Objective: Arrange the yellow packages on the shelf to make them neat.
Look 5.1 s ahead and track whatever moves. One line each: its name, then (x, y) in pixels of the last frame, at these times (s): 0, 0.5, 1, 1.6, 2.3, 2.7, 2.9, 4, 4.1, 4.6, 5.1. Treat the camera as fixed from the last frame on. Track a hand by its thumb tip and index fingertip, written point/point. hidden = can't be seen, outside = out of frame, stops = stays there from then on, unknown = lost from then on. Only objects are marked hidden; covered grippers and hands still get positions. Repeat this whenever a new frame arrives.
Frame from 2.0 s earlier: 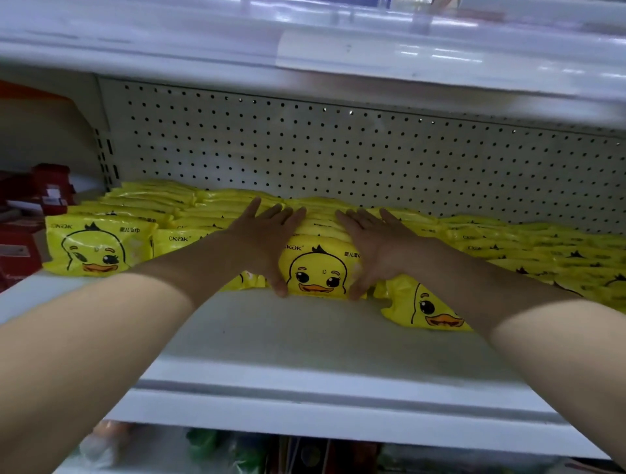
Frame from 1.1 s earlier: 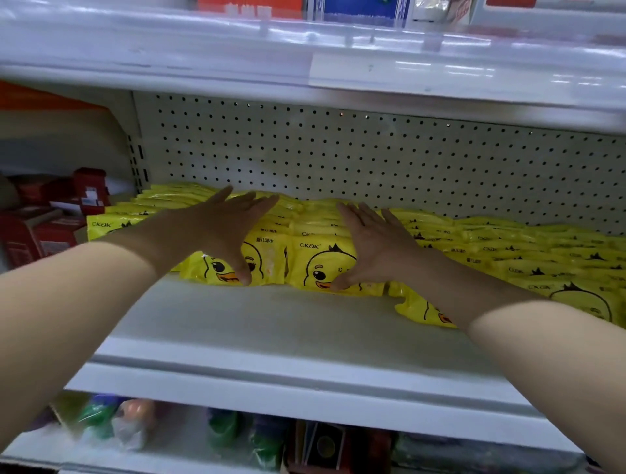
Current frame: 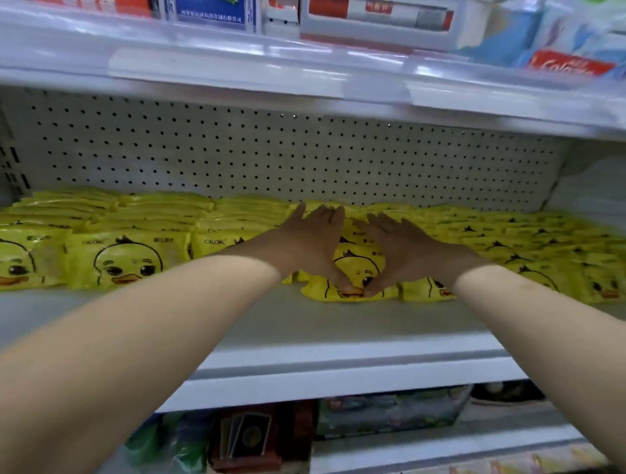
yellow duck wipes pack: (352, 275) (352, 263) (341, 251) (339, 253) (340, 250) (333, 246) stops
yellow duck wipes pack: (435, 283) (435, 283) (435, 283) (435, 283) (435, 283) (450, 273) (448, 274) (428, 249) stops
left hand: (349, 290)/(341, 205) (342, 290)/(335, 210) (332, 272)/(321, 202) (325, 278)/(324, 199) (338, 272)/(327, 192) (444, 287)/(418, 206) (446, 304)/(421, 221) (408, 276)/(388, 200) stops
right hand: (363, 295)/(357, 219) (358, 290)/(357, 214) (347, 272)/(351, 204) (345, 275)/(349, 204) (377, 246)/(387, 183) (462, 292)/(445, 218) (460, 300)/(446, 225) (429, 271)/(416, 201) (427, 268)/(412, 200) (436, 273)/(415, 202) (433, 271)/(413, 201)

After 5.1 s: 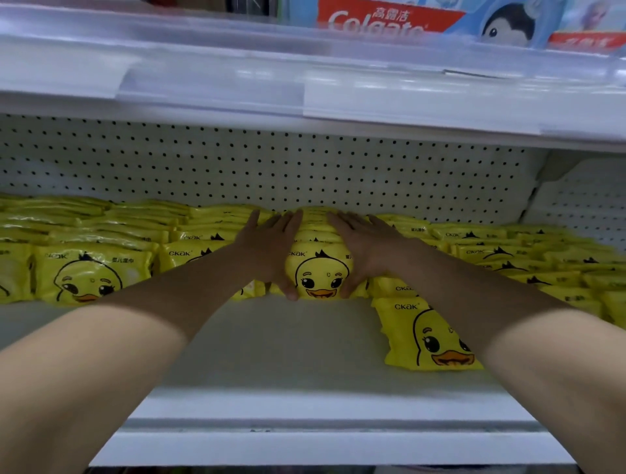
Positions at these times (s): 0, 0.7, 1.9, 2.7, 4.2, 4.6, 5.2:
yellow duck wipes pack: (435, 334) (435, 334) (435, 334) (435, 334) (435, 334) (448, 334) (420, 285)
left hand: (299, 299)/(298, 207) (310, 275)/(310, 239) (320, 250)/(312, 248) (301, 246)/(295, 241) (394, 315)/(374, 220) (435, 369)/(413, 258) (408, 313)/(399, 219)
right hand: (340, 296)/(330, 210) (337, 274)/(344, 252) (349, 256)/(355, 250) (361, 251)/(363, 245) (423, 284)/(428, 205) (471, 362)/(446, 253) (427, 310)/(423, 222)

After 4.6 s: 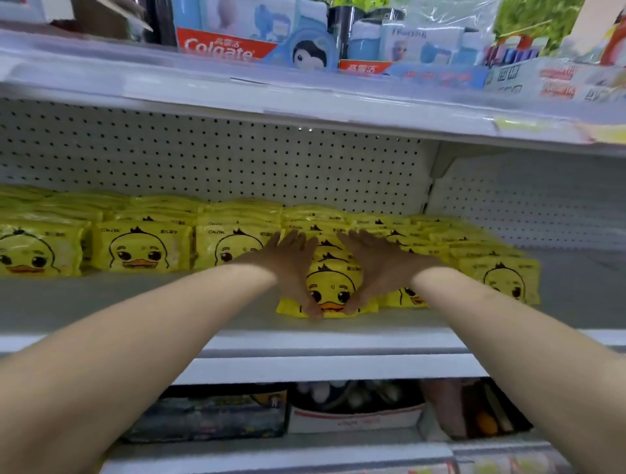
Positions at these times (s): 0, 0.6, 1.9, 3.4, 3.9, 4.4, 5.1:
yellow duck wipes pack: (330, 290) (319, 259) stops
left hand: (319, 319)/(315, 236) (313, 282)/(309, 205) (319, 276)/(311, 213) (318, 194)/(322, 191) (316, 216)/(317, 213) (317, 215)/(316, 215) (310, 275)/(322, 207)
right hand: (346, 311)/(338, 230) (329, 280)/(332, 209) (331, 275)/(327, 204) (345, 190)/(333, 201) (340, 217)/(336, 211) (335, 216)/(337, 217) (332, 275)/(333, 209)

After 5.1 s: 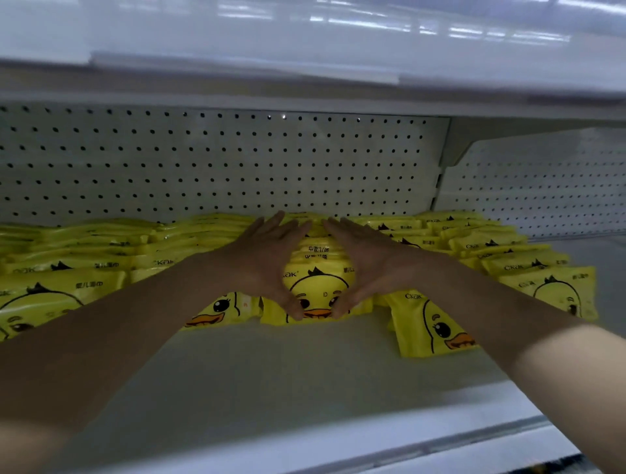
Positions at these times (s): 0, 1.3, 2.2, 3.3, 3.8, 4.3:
yellow duck wipes pack: (443, 323) (445, 306) (411, 271) (409, 276) (414, 275) (436, 273)
left hand: (303, 319)/(309, 220) (446, 346)/(410, 238) (407, 296)/(375, 205) (397, 296)/(373, 215) (401, 296)/(377, 209) (513, 302)/(463, 204)
right hand: (333, 316)/(324, 221) (464, 334)/(433, 232) (422, 293)/(412, 204) (422, 294)/(402, 210) (424, 294)/(403, 212) (531, 272)/(493, 199)

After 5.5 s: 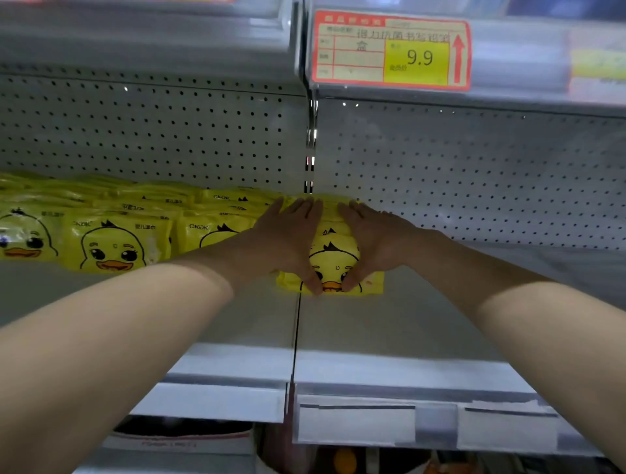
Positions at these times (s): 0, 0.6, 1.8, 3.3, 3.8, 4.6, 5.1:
yellow duck wipes pack: (221, 237) (221, 237) (221, 237) (201, 245) (150, 260) stops
yellow duck wipes pack: (332, 268) (328, 267) (325, 265) (311, 262) (300, 277) stops
left hand: (321, 294)/(319, 198) (307, 298)/(315, 201) (315, 295)/(320, 196) (260, 282)/(268, 176) (156, 272)/(163, 171) outside outside
right hand: (342, 292)/(340, 201) (346, 302)/(343, 201) (334, 294)/(340, 200) (314, 276)/(340, 184) (244, 269)/(280, 188) (44, 349)/(107, 256) outside

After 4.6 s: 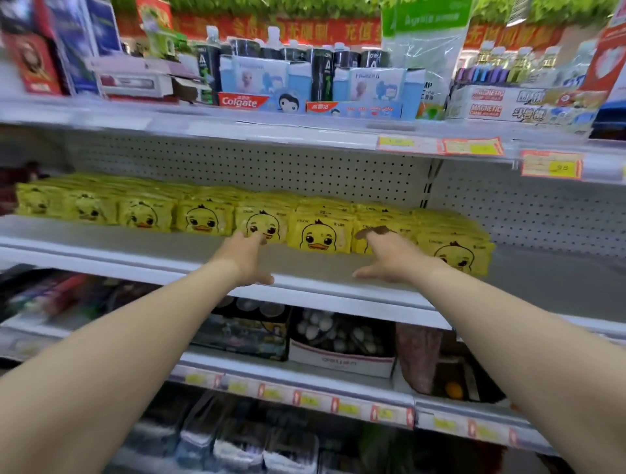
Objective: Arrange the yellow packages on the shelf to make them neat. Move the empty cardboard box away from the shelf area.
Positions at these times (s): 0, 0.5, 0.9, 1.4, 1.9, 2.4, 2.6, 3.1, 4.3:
left hand: (276, 281)/(264, 240) (107, 290)/(68, 247) outside outside outside outside outside outside outside
right hand: (351, 277)/(359, 238) (198, 276)/(204, 227) outside outside outside outside outside outside/(0, 418) outside

